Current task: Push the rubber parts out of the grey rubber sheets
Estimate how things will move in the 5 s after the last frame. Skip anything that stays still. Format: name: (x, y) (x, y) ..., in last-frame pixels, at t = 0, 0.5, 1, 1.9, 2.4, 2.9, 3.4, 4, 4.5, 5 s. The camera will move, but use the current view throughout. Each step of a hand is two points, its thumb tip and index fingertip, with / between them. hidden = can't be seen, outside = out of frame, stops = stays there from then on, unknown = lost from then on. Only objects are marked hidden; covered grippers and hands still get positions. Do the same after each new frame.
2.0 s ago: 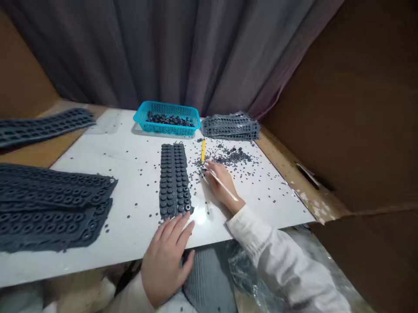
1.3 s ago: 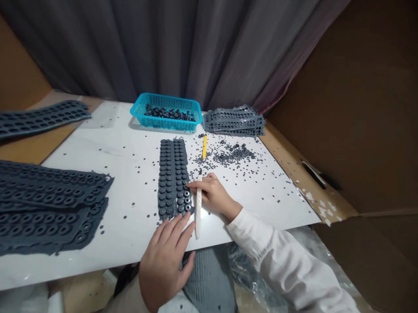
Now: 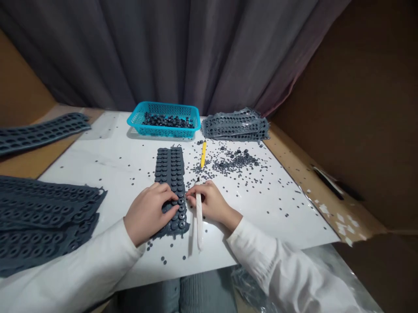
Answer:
flat white stick tool: (199, 217) (223, 199) (219, 212) (214, 210) (212, 207) (214, 210) (217, 206) (207, 169) (211, 185) (212, 187)
left hand: (178, 200)/(178, 198) (183, 226)/(183, 231) (180, 230)/(173, 242) (177, 232)/(179, 244) (176, 235)/(178, 244) (176, 237)/(179, 243) stops
right hand: (188, 197)/(187, 198) (196, 192)/(185, 186) (193, 204)/(185, 201) (194, 191)/(189, 187) (190, 200)/(186, 197) (188, 202)/(187, 197) (197, 185)/(192, 179) (188, 171)/(189, 174) (190, 186)/(188, 185) (190, 187)/(187, 185)

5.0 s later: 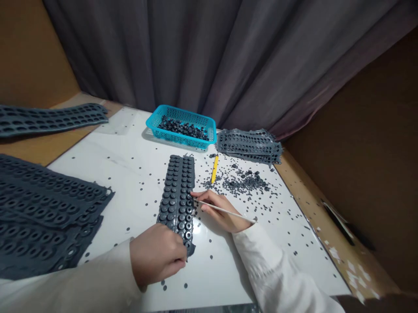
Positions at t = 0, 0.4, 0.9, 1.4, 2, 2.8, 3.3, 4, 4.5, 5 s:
flat white stick tool: (226, 211) (219, 228) (221, 214) (216, 224) (223, 203) (219, 197) (215, 200) (215, 194) (218, 190) (214, 198)
right hand: (203, 207)/(198, 203) (198, 202)/(192, 199) (199, 206)/(194, 199) (197, 199)/(191, 197) (200, 196)/(196, 193) (199, 188)/(196, 185) (196, 184)/(194, 180) (195, 184)/(193, 181) (198, 183)/(196, 182) (195, 180)/(193, 177)

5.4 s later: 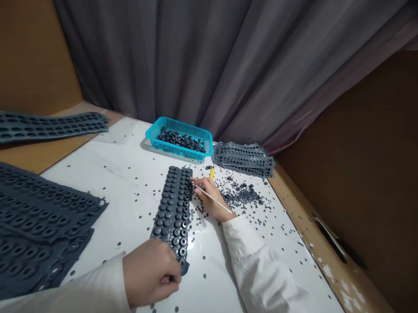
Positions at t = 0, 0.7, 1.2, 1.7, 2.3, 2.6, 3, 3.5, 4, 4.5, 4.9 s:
flat white stick tool: (213, 198) (208, 202) (216, 195) (209, 187) (207, 192) (211, 186) (210, 186) (211, 183) (208, 186) (211, 182) (213, 187)
right hand: (196, 188)/(193, 184) (195, 185)/(193, 181) (196, 187)/(193, 184) (197, 180)/(196, 175) (192, 181)/(191, 175) (196, 176)/(194, 172) (194, 179)/(192, 175) (198, 172)/(198, 167) (192, 178)/(190, 175) (198, 171)/(197, 165) (196, 180)/(192, 178)

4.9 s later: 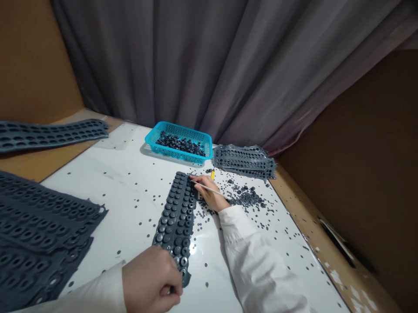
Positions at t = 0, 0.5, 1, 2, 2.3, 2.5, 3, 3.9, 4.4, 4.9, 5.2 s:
flat white stick tool: (213, 190) (213, 194) (215, 193) (212, 203) (215, 204) (216, 205) (214, 213) (212, 214) (212, 219) (216, 210) (215, 216)
left hand: (174, 297)/(178, 305) (179, 289)/(180, 298) (175, 254)/(181, 245) stops
right hand: (196, 184)/(192, 182) (195, 188)/(192, 184) (200, 185)/(196, 180) (199, 187)/(196, 180) (198, 198)/(192, 194) (196, 198)/(192, 192) (195, 196)/(190, 190) (194, 206)/(190, 199) (194, 200)/(190, 192) (200, 202)/(195, 198) (196, 208)/(192, 206)

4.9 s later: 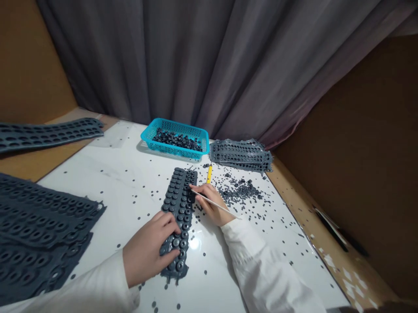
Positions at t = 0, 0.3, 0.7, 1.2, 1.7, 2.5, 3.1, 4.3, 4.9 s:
flat white stick tool: (214, 203) (212, 208) (210, 216) (213, 206) (209, 215) (212, 233) (214, 235) (219, 235) (221, 238)
right hand: (197, 196)/(192, 192) (193, 201)/(189, 199) (193, 196)/(189, 191) (194, 198)/(190, 193) (191, 208)/(186, 203) (188, 217)/(186, 209) (190, 225)/(185, 219) (192, 230)/(185, 224) (194, 234)/(187, 227)

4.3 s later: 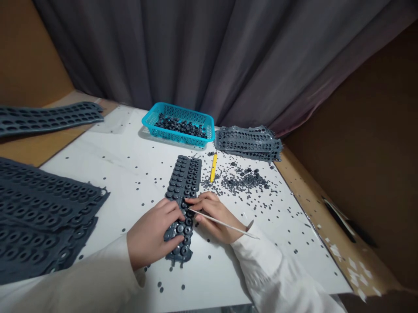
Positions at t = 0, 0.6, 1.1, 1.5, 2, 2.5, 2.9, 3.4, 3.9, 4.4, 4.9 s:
flat white stick tool: (224, 223) (226, 227) (223, 236) (223, 243) (216, 264) (229, 237) (227, 247) (230, 248) (229, 271) (222, 274) (224, 246)
left hand: (180, 232)/(185, 225) (180, 232)/(180, 221) (180, 231)/(176, 226) (181, 232)/(176, 226) (175, 244)/(175, 228) (176, 248)/(177, 229) (174, 245)/(176, 229) (174, 245)/(176, 229) (174, 245)/(176, 229) (174, 244)/(177, 228) (178, 238)/(177, 227)
right hand: (197, 218)/(190, 211) (198, 222)/(191, 214) (197, 219)/(192, 211) (192, 233)/(189, 223) (192, 225)/(186, 217) (199, 229)/(191, 217) (194, 242)/(189, 231) (196, 241)/(190, 226) (190, 240)/(186, 226) (189, 234)/(185, 223) (193, 236)/(186, 220)

